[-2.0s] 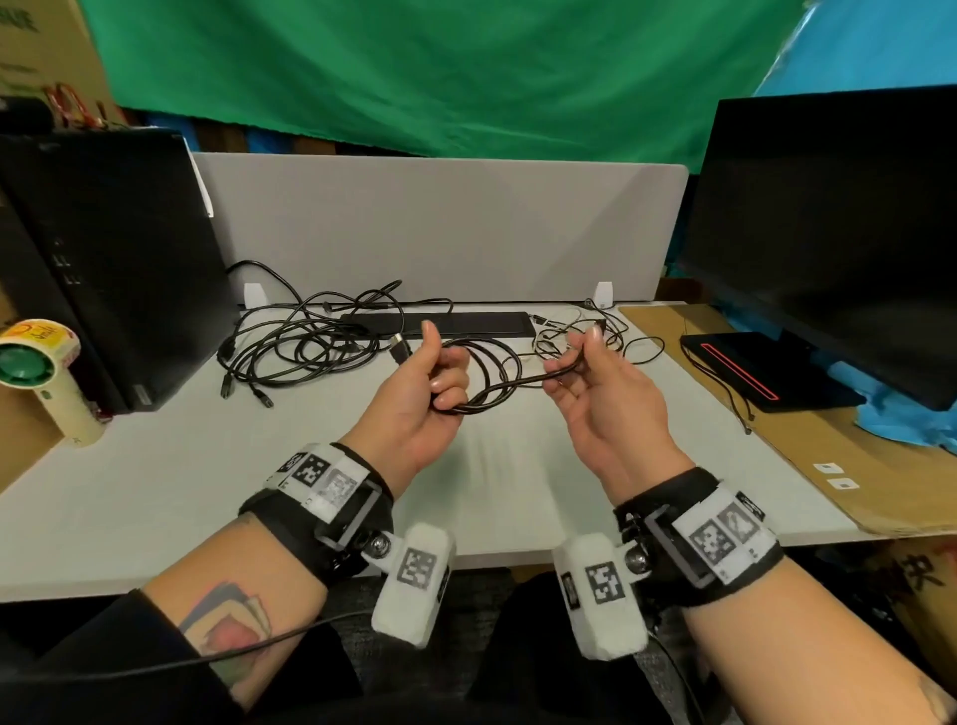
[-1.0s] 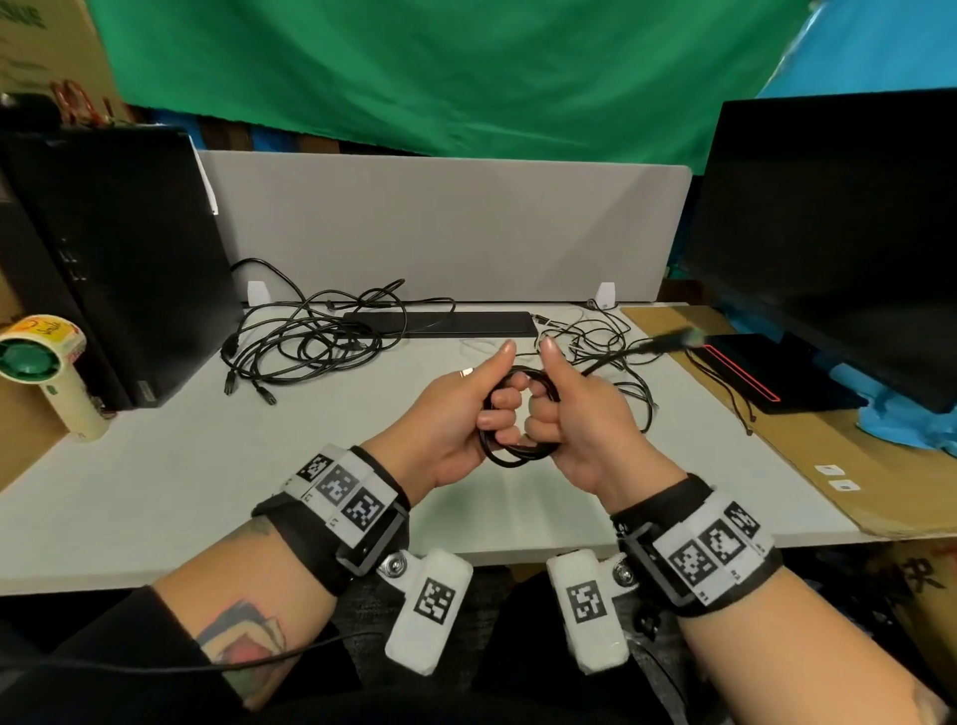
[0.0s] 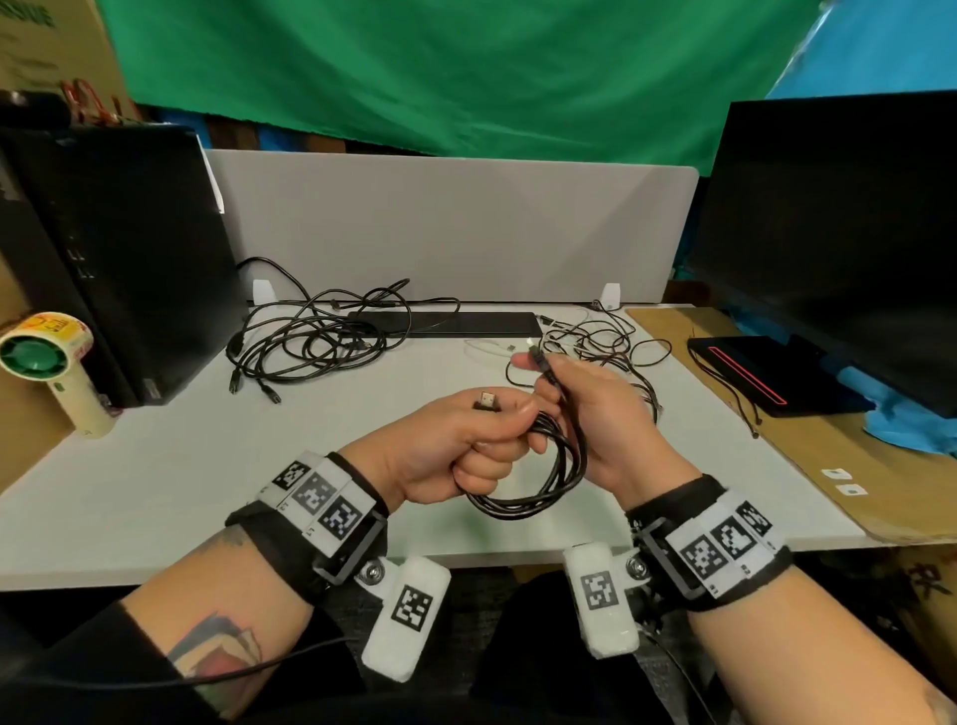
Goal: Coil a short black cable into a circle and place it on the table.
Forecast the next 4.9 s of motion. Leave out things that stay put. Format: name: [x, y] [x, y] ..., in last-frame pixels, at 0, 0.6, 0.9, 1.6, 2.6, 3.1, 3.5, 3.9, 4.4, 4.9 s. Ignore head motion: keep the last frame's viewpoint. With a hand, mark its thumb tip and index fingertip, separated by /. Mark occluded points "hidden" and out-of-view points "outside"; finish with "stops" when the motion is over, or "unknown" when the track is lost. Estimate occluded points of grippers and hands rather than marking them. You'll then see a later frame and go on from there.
short black cable: [529, 463] [542, 467] [538, 440] [517, 431] [505, 425] [488, 436] [433, 433] [382, 430] [298, 463] [276, 462]
left hand: [531, 406]/[539, 443] [570, 423]/[562, 440] [546, 395]/[523, 412] [520, 369]/[508, 416] [507, 416]/[501, 408] [450, 389]/[457, 412] [419, 373]/[427, 396] [365, 418]/[338, 371] [293, 439]/[282, 423] [265, 426]/[246, 429]
right hand: [553, 356]/[519, 363] [514, 427]/[523, 435] [525, 395]/[515, 401] [537, 352]/[543, 399] [530, 383]/[531, 408] [494, 392]/[489, 412] [433, 392]/[422, 384] [397, 390]/[382, 365] [311, 417]/[280, 398] [295, 416]/[267, 420]

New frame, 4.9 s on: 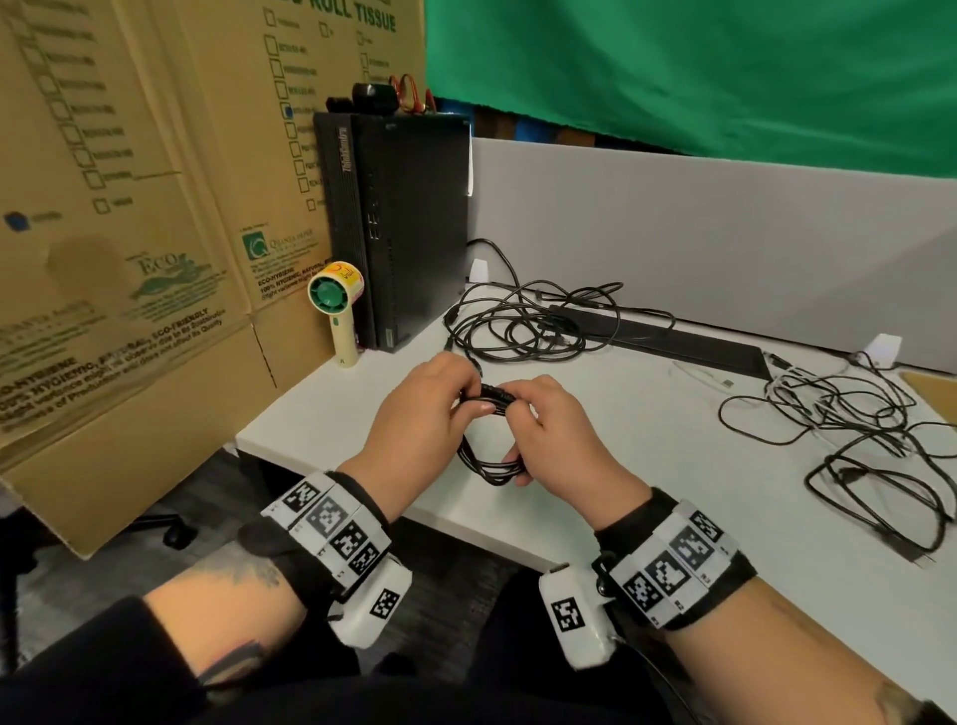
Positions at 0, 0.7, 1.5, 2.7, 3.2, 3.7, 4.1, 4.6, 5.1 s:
short black cable: [490, 437] [506, 429] [512, 436] [526, 429] [540, 424] [517, 431] [521, 433] [514, 436] [386, 408]
left hand: [490, 401]/[474, 399] [492, 385]/[488, 382] [498, 381]/[499, 410] [503, 367]/[540, 394] [530, 400]/[518, 385] [503, 418]/[516, 405] [504, 428]/[519, 411] [492, 420]/[510, 406] [360, 398]/[378, 386]
right hand: [516, 399]/[489, 395] [500, 399]/[502, 381] [503, 418]/[504, 385] [519, 388]/[510, 393] [544, 374]/[548, 392] [522, 388]/[520, 402] [523, 396]/[522, 395] [520, 386]/[512, 400] [518, 439]/[515, 433]

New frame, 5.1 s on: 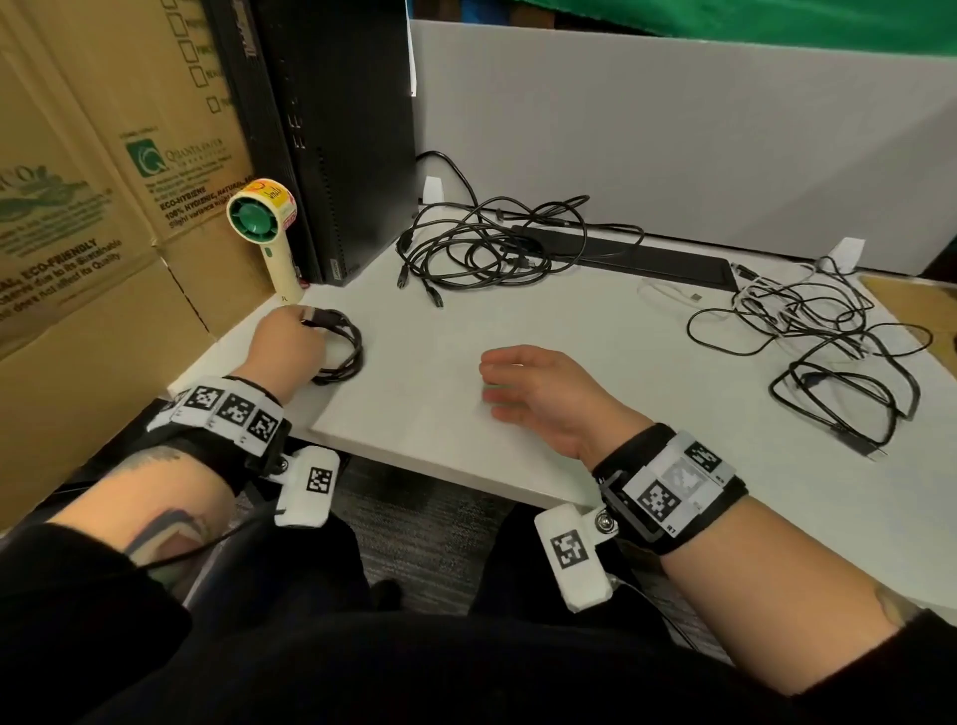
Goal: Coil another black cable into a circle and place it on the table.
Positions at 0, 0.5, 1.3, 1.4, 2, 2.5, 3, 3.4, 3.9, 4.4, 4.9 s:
short black cable: [335, 345] [289, 341] hidden hidden hidden hidden hidden hidden hidden hidden hidden
black cable: [840, 398] [840, 398] [844, 336] [845, 337] [781, 312] [751, 302] [751, 307] [759, 311] [726, 311] [704, 306] [722, 277]
left hand: [306, 337]/[325, 323] [470, 307]/[471, 288] [813, 349]/[785, 371] [816, 343]/[794, 366] [711, 331]/[698, 298] [725, 293]/[741, 307] [725, 282]/[739, 304] [784, 317]/[769, 329] [735, 306]/[685, 286] [724, 251]/[696, 278] [679, 246]/[716, 260]
right hand: [482, 368]/[479, 363] [684, 371]/[690, 357] [764, 417]/[781, 431] [774, 411]/[787, 422] [788, 339]/[807, 325] [771, 347]/[779, 310] [775, 326]/[760, 318] [761, 299]/[794, 295] [756, 312]/[743, 342] [696, 338]/[672, 321] [703, 355]/[705, 321]

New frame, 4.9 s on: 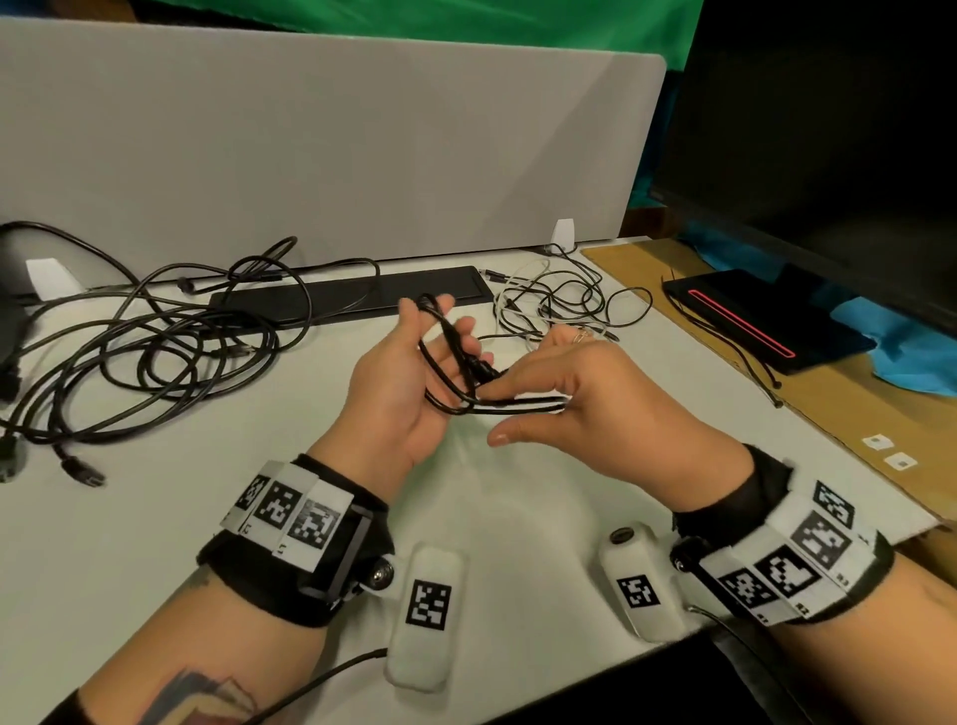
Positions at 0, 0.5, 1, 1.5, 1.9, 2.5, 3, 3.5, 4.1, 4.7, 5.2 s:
black cable: [467, 377] [419, 366] [490, 415] [475, 397] [448, 385] [476, 409] [485, 413] [491, 401] [504, 420] [491, 393] [508, 440]
left hand: [411, 298]/[459, 300] [384, 308]/[354, 283] [481, 364]/[502, 398] [463, 321]/[507, 366] [411, 277]/[426, 327] [487, 330]/[539, 376] [508, 350]/[536, 416] [502, 376]/[519, 381] [506, 443]/[527, 411] [488, 364]/[461, 354] [521, 404]/[524, 405]
right hand: [489, 441]/[474, 393] [531, 351]/[535, 316] [628, 276]/[654, 225] [586, 295]/[572, 260] [503, 440]/[493, 440] [571, 387]/[533, 372] [562, 368]/[550, 337] [569, 334]/[547, 310] [547, 352]/[537, 341] [551, 347]/[540, 329] [531, 385]/[542, 361]

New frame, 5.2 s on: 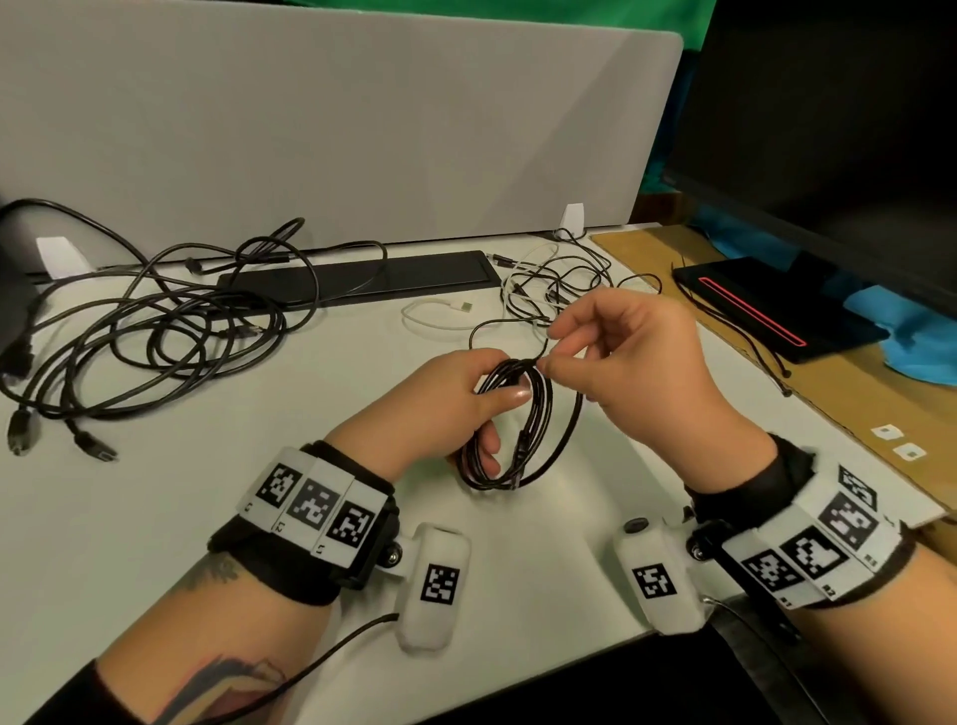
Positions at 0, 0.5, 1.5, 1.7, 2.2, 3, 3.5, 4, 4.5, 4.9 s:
black cable: [514, 422] [508, 368] [543, 396] [557, 382] [554, 409] [540, 358] [541, 387] [552, 389] [527, 396] [483, 385]
left hand: [528, 386]/[531, 388] [506, 324]/[519, 331] [522, 333]/[543, 348] [510, 326]/[550, 348] [514, 331]/[539, 351] [469, 276]/[505, 310] [461, 327]/[503, 346] [521, 338]/[547, 348] [516, 372]/[462, 327] [450, 356]/[466, 310]
right hand: [539, 367]/[550, 343] [553, 316]/[540, 300] [536, 347]/[528, 361] [549, 329]/[557, 353] [537, 333]/[511, 352] [552, 313]/[551, 337] [538, 350]/[539, 370] [544, 350]/[529, 363] [536, 351]/[521, 363] [504, 367]/[480, 367]

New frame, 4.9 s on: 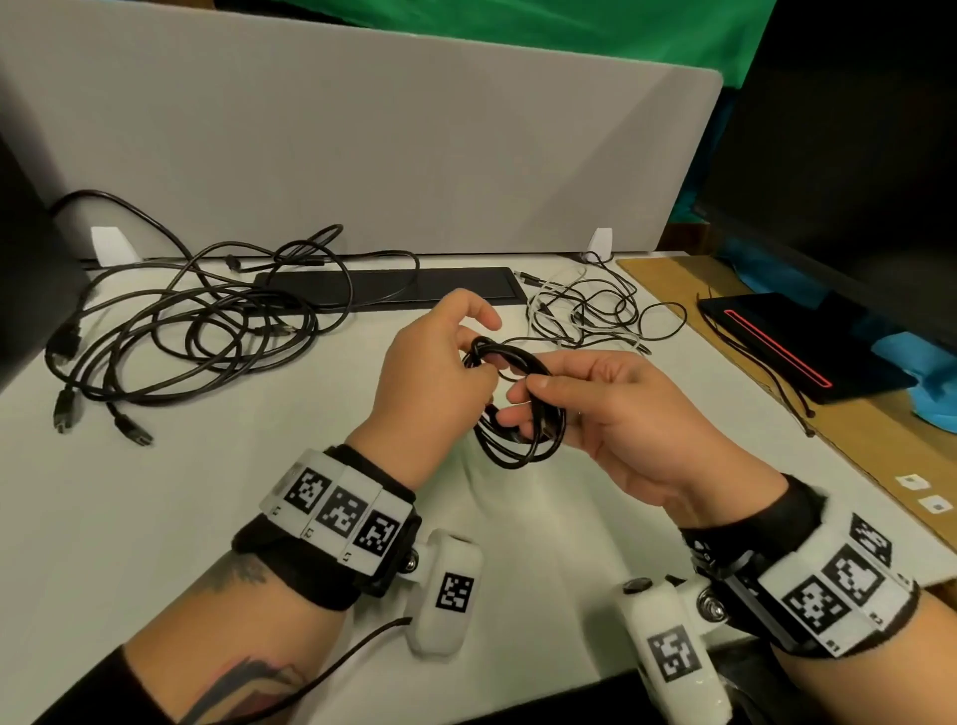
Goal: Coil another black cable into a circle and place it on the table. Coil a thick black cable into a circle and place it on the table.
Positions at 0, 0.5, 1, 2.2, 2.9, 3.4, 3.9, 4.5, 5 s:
black cable: [516, 402] [490, 348] [343, 334] outside outside stops
thick black cable: [205, 339] [205, 339] [205, 339] [205, 339] [205, 339] [188, 341] [246, 331] [361, 365] [462, 366]
left hand: [479, 370]/[500, 328] [482, 345]/[485, 340] [328, 367]/[323, 353] outside outside [83, 369]/[118, 394] [102, 293]/[139, 305] [198, 230]/[270, 247] [423, 225]/[431, 294]
right hand: [534, 386]/[511, 384] [530, 337]/[506, 310] [385, 308]/[375, 260] outside [16, 449]/[28, 448] [141, 467]/[116, 448] [470, 462]/[449, 435] [619, 403]/[595, 383] [541, 384]/[522, 360]

